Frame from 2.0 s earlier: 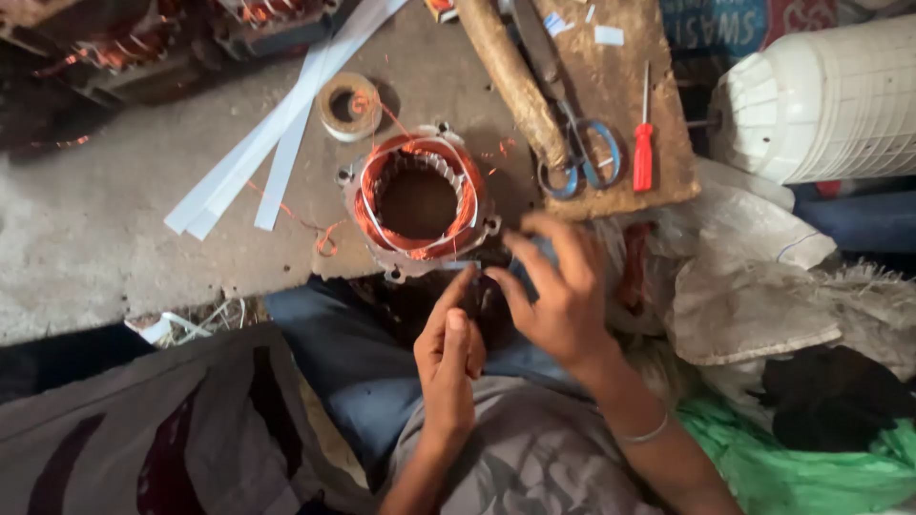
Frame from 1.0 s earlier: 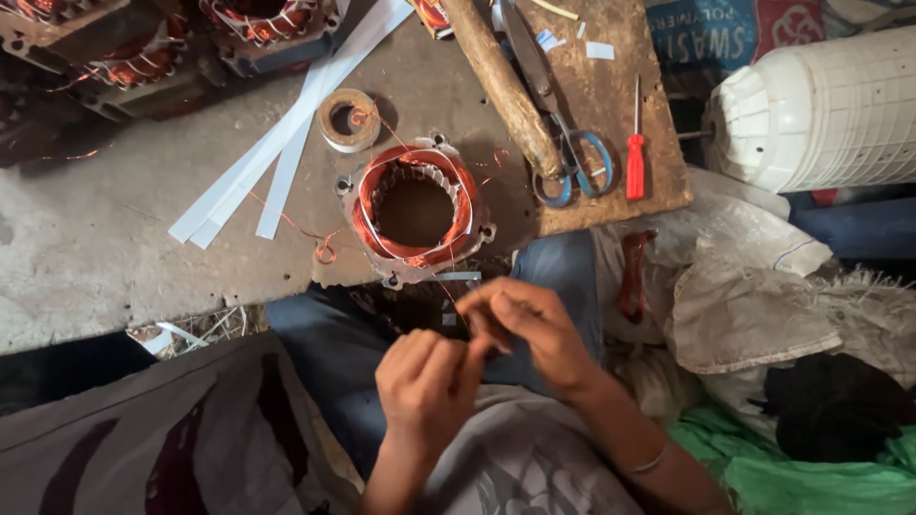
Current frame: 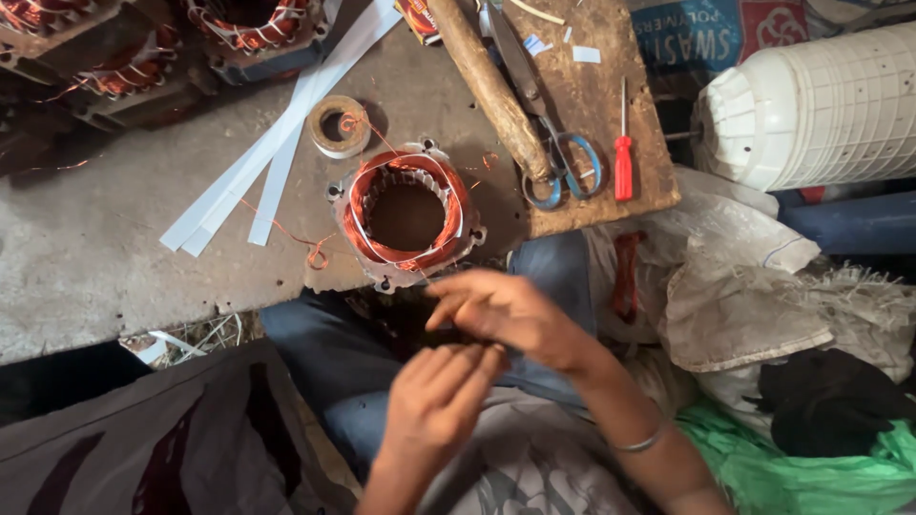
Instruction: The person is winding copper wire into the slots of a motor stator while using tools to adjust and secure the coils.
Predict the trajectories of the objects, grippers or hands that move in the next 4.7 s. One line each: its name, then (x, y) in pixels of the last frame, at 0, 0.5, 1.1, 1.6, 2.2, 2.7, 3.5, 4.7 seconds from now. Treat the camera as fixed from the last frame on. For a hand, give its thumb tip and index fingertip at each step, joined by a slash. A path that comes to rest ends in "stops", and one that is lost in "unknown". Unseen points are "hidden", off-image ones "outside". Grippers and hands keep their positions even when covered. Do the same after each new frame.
left hand: (488, 378)/(495, 347) (396, 318)/(432, 297) (470, 360)/(470, 356) (450, 326)/(466, 281) (450, 314)/(456, 297) (443, 329)/(453, 297) (427, 305)/(422, 303) (434, 310)/(425, 313)
right hand: (467, 312)/(436, 296) (483, 339)/(475, 344) (448, 299)/(436, 304) (491, 324)/(494, 313) (508, 280)/(501, 274) (469, 312)/(467, 302) (463, 287)/(446, 288) (468, 290)/(464, 298)

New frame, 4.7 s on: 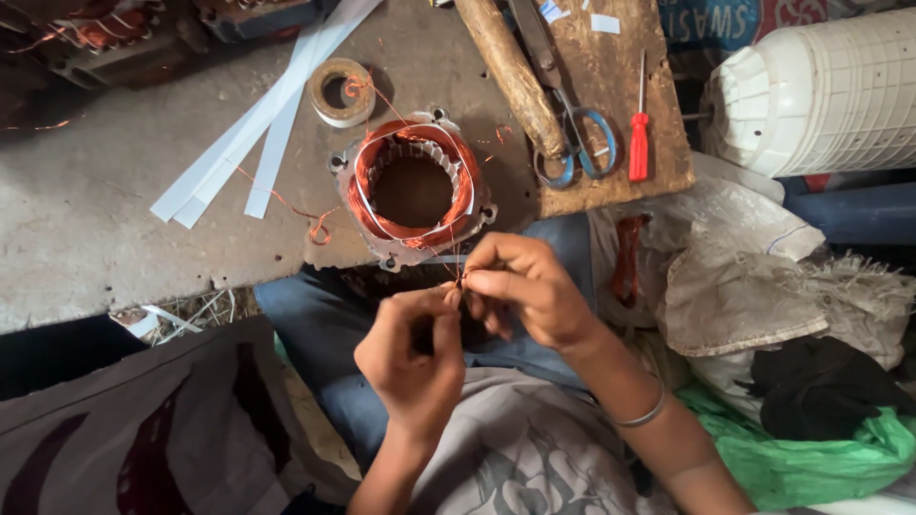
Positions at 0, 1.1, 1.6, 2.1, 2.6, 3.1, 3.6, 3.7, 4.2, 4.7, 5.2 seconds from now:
copper-wound stator with white ties: (414, 189) (564, 32) outside outside outside outside hidden hidden hidden hidden hidden
copper-wound stator: (34, 6) (34, 6) (34, 6) (34, 6) (34, 6) outside (437, 178) (435, 172) (464, 194) (426, 220) (416, 205)
thick wooden stick: (508, 66) (508, 66) (508, 66) (508, 66) (512, 44) (520, 38) (577, 59) (626, 116) (523, 285) (546, 391) (466, 410)
left hand: (447, 298)/(437, 301) (416, 320)/(415, 309) (427, 312)/(427, 303) (415, 318)/(415, 307) (306, 123)/(287, 93) outside (358, 151)/(389, 150) (381, 153)/(392, 166) (558, 192)/(492, 117) (486, 198)/(441, 156) (467, 173)/(427, 134)
right hand: (481, 276)/(475, 285) (590, 120)/(595, 92) unknown

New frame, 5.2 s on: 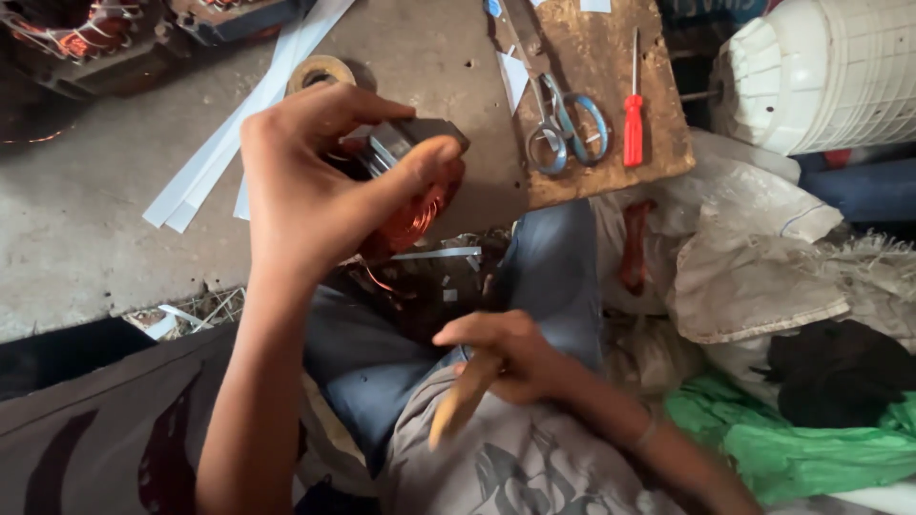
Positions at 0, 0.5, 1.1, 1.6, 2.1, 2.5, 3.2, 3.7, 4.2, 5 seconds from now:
copper-wound stator: (401, 189) (420, 152) (419, 153) (424, 169) (419, 153) (420, 160) (450, 148) (424, 149) (436, 156) (443, 157)
thick wooden stick: (467, 393) (477, 258) (448, 278) (550, 296) (668, 329) (572, 292) (578, 276) (615, 258) (460, 284) (654, 309)
left hand: (447, 154)/(407, 117) (472, 114)/(428, 78) (474, 110)/(425, 77) (482, 96)/(441, 89) (499, 97)/(452, 100) (496, 99)/(449, 97) (492, 70)/(431, 68) (514, 90)/(430, 106) (506, 91)/(425, 98) (510, 90)/(438, 104)
right hand: (456, 365)/(461, 338) (483, 324)/(498, 271) (470, 349)/(484, 274) (546, 366)/(581, 294) (550, 370)/(543, 328) (493, 338)/(495, 315) (557, 333)/(596, 270) (565, 347)/(560, 294) (497, 352)/(486, 315) (560, 341)/(597, 293)

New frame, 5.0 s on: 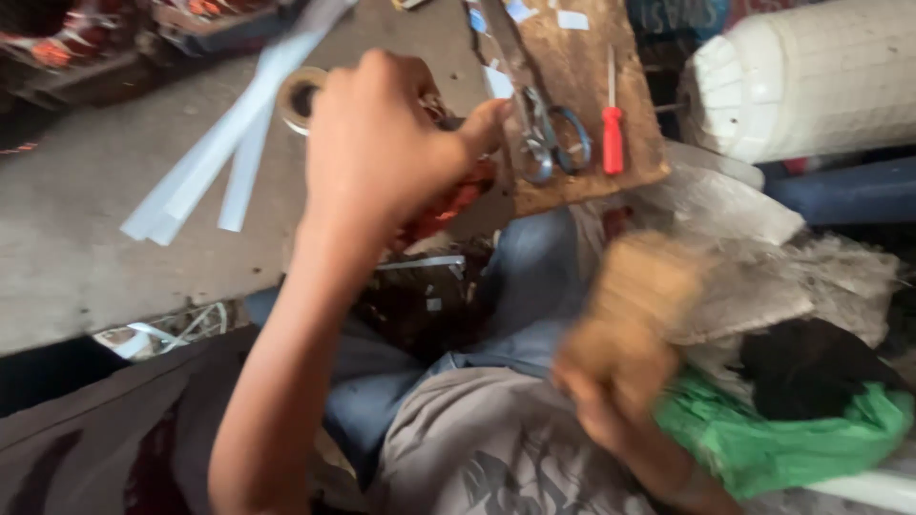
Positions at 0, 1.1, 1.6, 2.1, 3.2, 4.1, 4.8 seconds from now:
copper-wound stator: (429, 169) (442, 165) (440, 177) (406, 174) (397, 179) (394, 199) (415, 183)
thick wooden stick: (633, 312) (487, 252) (508, 254) (536, 62) (490, 86) stops
left hand: (496, 105)/(427, 118) (546, 74)/(445, 86) (478, 100)/(435, 76) (386, 69)/(357, 87) (400, 246)/(396, 220) (404, 270)/(396, 224) (325, 240)/(336, 210)
right hand: (545, 345)/(579, 298) (486, 312)/(495, 250) (523, 325)/(535, 291) (538, 122)/(534, 55) (437, 233)/(420, 212) (431, 256)/(416, 235) (398, 237)/(404, 222)

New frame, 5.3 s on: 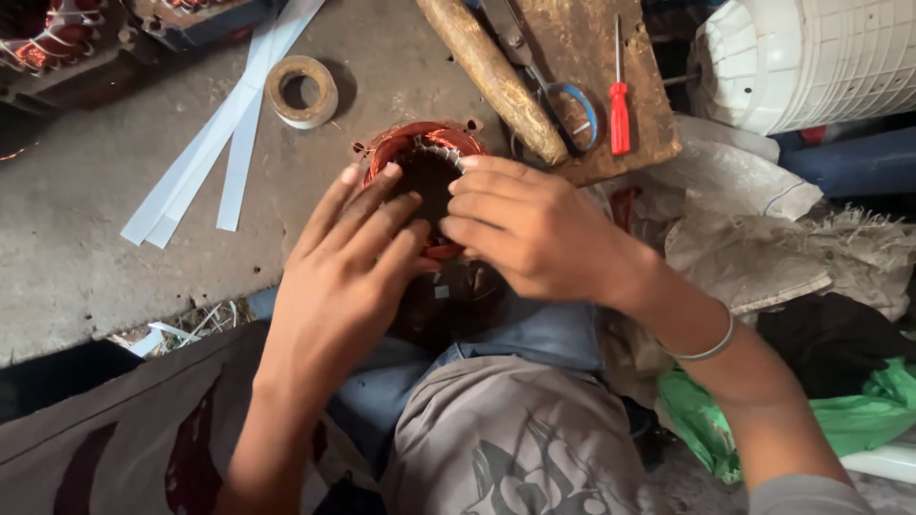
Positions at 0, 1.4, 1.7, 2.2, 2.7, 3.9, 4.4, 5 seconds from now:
copper-wound stator: (425, 187) (410, 181) (415, 180) (414, 154) (417, 169) (414, 173) (424, 175) (416, 169)
left hand: (427, 262)/(419, 224) (415, 240)/(407, 220) (348, 231)/(349, 199) (431, 232)/(424, 199) (306, 260)/(322, 262) (425, 239)/(422, 229) (431, 257)/(442, 224) (428, 245)/(391, 218)
right hand: (469, 253)/(449, 224) (445, 236)/(436, 223) (396, 251)/(398, 217) (460, 211)/(446, 183) (494, 247)/(506, 218) (631, 196)/(626, 198) (456, 296)/(465, 260) (463, 260)/(469, 244)

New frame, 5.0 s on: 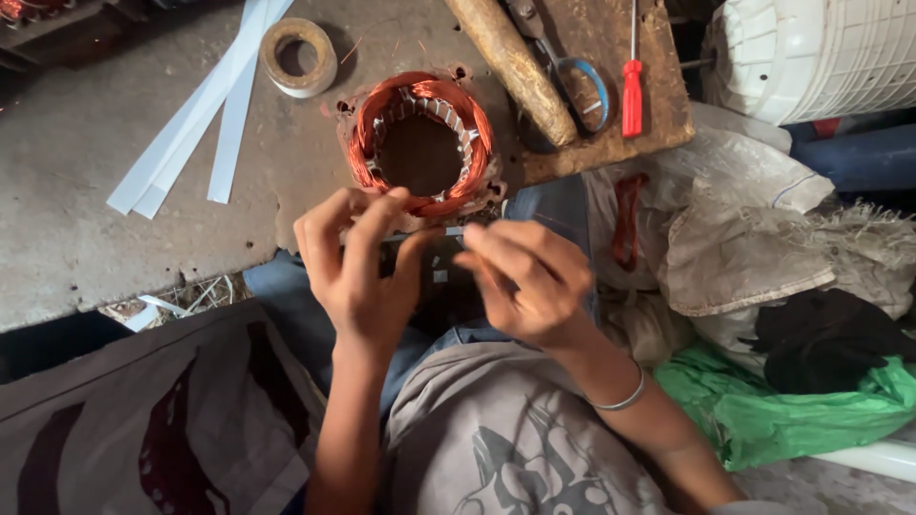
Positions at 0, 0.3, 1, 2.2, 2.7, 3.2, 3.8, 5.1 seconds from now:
left hand: (430, 228)/(392, 199) (434, 206)/(397, 180) (440, 242)/(457, 197) (432, 243)/(446, 220) (455, 286)/(453, 272) (377, 340)/(376, 337) (389, 222)/(425, 179) (376, 231)/(411, 189)
right hand: (467, 246)/(474, 230) (487, 274)/(478, 268) (472, 237)/(480, 225) (485, 236)/(483, 229) (483, 346)/(478, 338) (515, 206)/(527, 171) (479, 229)/(476, 219) (528, 362)/(513, 348)

